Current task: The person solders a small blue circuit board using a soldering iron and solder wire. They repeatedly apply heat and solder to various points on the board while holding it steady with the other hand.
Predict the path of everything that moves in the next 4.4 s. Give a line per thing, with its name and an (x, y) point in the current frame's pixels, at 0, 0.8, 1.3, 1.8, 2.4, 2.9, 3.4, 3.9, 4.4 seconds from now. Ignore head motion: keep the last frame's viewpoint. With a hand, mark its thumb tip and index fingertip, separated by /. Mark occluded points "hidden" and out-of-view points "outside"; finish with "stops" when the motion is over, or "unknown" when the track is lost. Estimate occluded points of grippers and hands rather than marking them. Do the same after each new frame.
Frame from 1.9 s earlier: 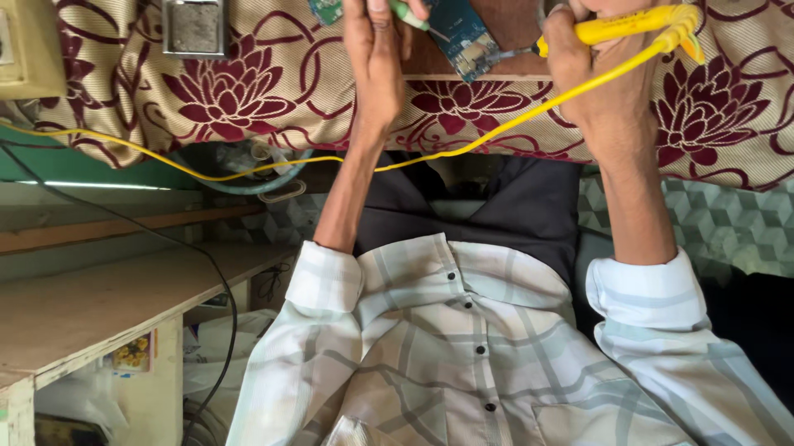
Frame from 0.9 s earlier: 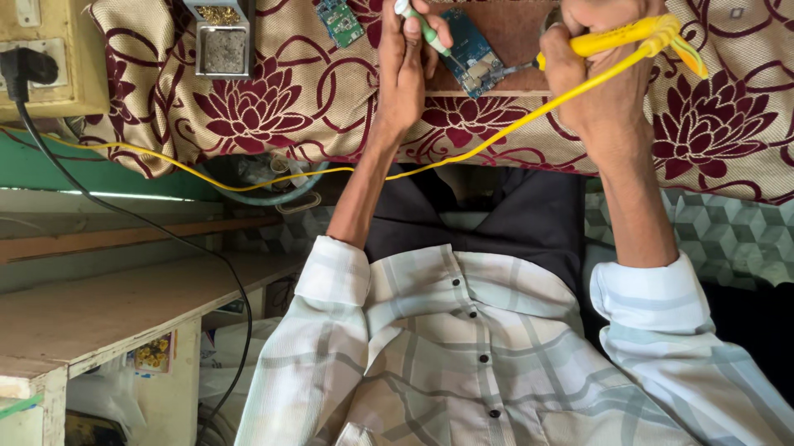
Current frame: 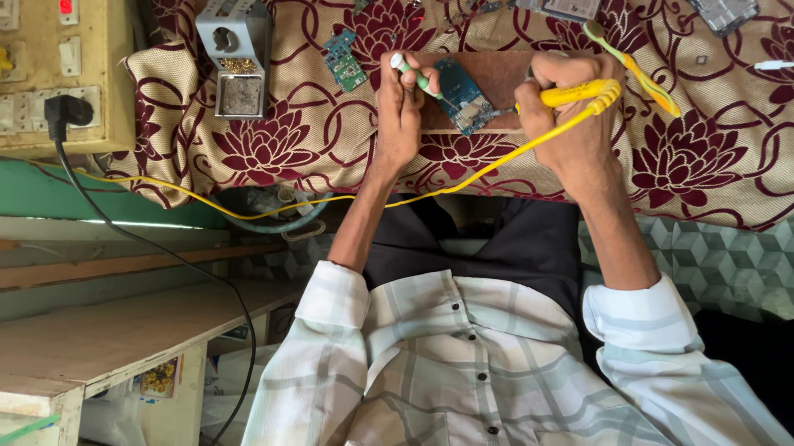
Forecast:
yellow soldering iron: (556, 97) (576, 124) (555, 136) (555, 140) (564, 154) (571, 172) (580, 159) (587, 141) (596, 108)
left hand: (403, 79)/(415, 71) (402, 82)/(413, 73) (399, 81)/(410, 74) (395, 76)/(410, 72) (390, 67)/(409, 68) (398, 67)/(415, 66) (396, 67)/(413, 68) (400, 68)/(416, 67) (394, 61)/(410, 59)
right hand: (525, 83)/(547, 105) (576, 102)/(576, 134) (547, 113)/(556, 135) (551, 117)/(556, 140) (566, 132)/(569, 159) (574, 155)/(575, 170) (581, 158)/(588, 147) (593, 142)/(592, 130) (623, 98)/(604, 96)

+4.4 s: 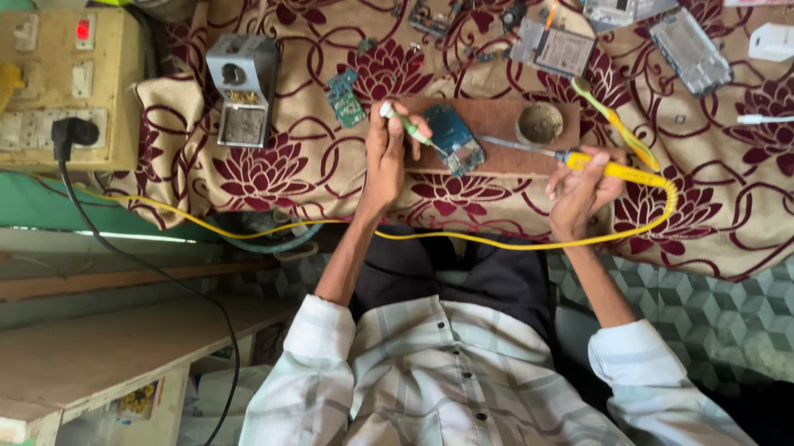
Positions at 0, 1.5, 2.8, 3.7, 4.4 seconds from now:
yellow soldering iron: (581, 162) (560, 177) (561, 175) (552, 157) (542, 135)
green screwdriver with white cap: (412, 129) (406, 108) (405, 128) (404, 131) (413, 124)
blue circuit board: (452, 139) (466, 120) stops
right hand: (605, 157)/(588, 151) (581, 174)/(571, 170) (580, 171)/(570, 165) (558, 140)/(565, 152) (526, 114)/(538, 138)

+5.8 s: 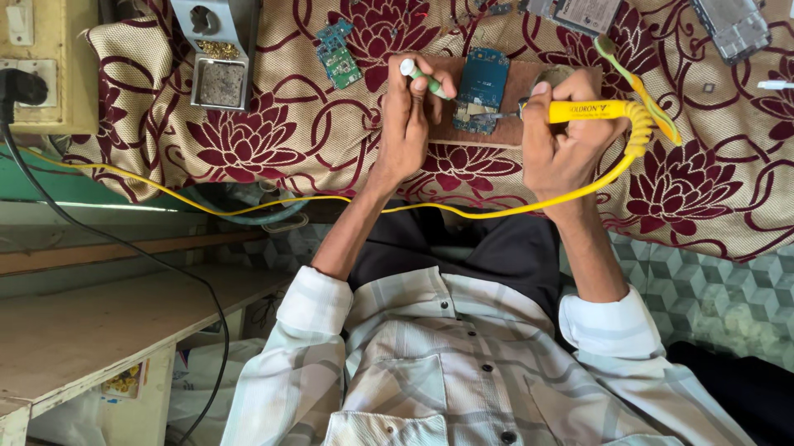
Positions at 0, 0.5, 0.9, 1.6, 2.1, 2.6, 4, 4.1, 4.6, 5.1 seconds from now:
yellow soldering iron: (558, 111) (557, 118) (567, 149) (613, 152) (675, 152) (592, 220) stops
left hand: (415, 78)/(428, 73) (424, 95)/(442, 76) (423, 100)/(442, 80) (416, 79)/(429, 75) stops
right hand: (535, 95)/(555, 107) (535, 92)/(549, 118) (560, 125)/(565, 144) (620, 173)/(632, 151) (697, 161)/(699, 147) (581, 241)/(608, 209) (581, 244)/(603, 210) (574, 249)/(599, 214) stops

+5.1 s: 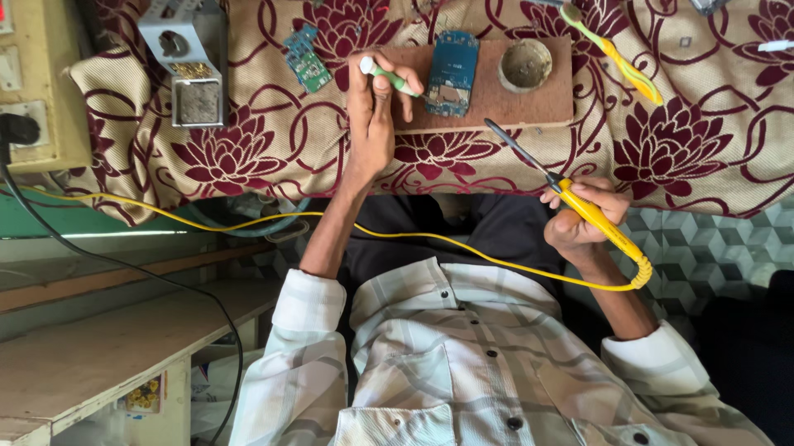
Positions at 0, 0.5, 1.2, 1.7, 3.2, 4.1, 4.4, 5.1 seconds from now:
yellow soldering iron: (572, 198) (572, 197) (604, 170) (618, 169) (599, 169) (594, 169) (592, 171) (583, 172)
green screwdriver with white cap: (396, 81) (439, 74) (411, 47) (474, 100) (400, 74) (387, 100) (388, 99) (394, 101)
blue circuit board: (452, 73) (457, 71) (462, 74) (492, 83) (461, 104) stops
left hand: (376, 73)/(391, 69) (427, 68)/(439, 69) (392, 42)/(405, 36) (465, 89)/(471, 89) (386, 72)/(398, 65) (377, 97)/(386, 89) (376, 100)/(383, 87) (383, 101)/(391, 89)
right hand: (557, 226)/(587, 188) (557, 219)/(588, 188) (593, 178)/(613, 168) (608, 187)/(629, 161) (591, 179)/(611, 165) (592, 175)/(606, 163) (588, 180)/(603, 164) (571, 195)/(595, 167)

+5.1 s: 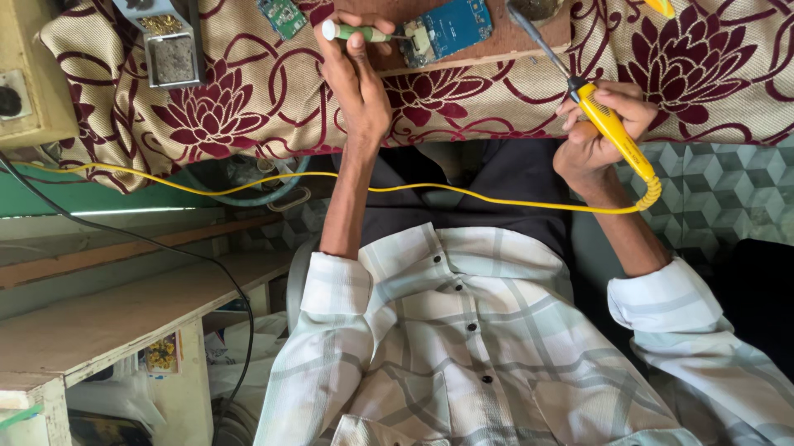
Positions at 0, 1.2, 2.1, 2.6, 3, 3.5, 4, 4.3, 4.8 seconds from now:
yellow soldering iron: (589, 104) (665, 57) (637, 39) (583, 42) (555, 52) stops
green screwdriver with white cap: (363, 33) (370, 3) (358, 10) (356, 8) (357, 6) (361, 9) (362, 7) (363, 9) (362, 15)
left hand: (350, 34)/(361, 20) (361, 21)/outside (353, 21)/outside (352, 23)/outside (353, 28)/outside (358, 30)/outside (354, 21)/outside (358, 28)/outside (360, 25)/outside
right hand: (574, 132)/(604, 97) (690, 75)/(684, 44) (649, 15)/(649, 35) (595, 57)/(600, 34) (582, 47)/(566, 42) (581, 38)/(560, 44) (576, 36)/(552, 41) (579, 35)/(555, 44) (579, 40)/(557, 50)

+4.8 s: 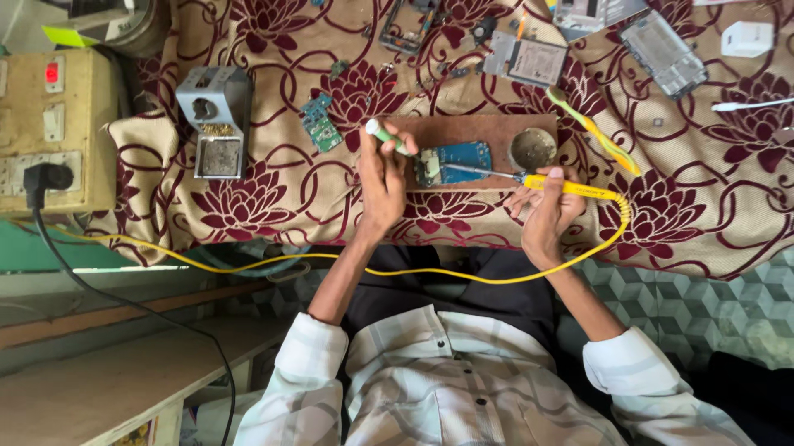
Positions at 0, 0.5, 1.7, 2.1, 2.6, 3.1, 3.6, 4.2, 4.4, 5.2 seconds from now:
right hand: (558, 173)/(541, 176) (562, 176)/(542, 176) (562, 177)/(543, 176) (559, 178)/(545, 179) (541, 177)/(536, 178) (576, 172)/(557, 169) (557, 183)/(543, 180) (554, 176)/(541, 173) stops

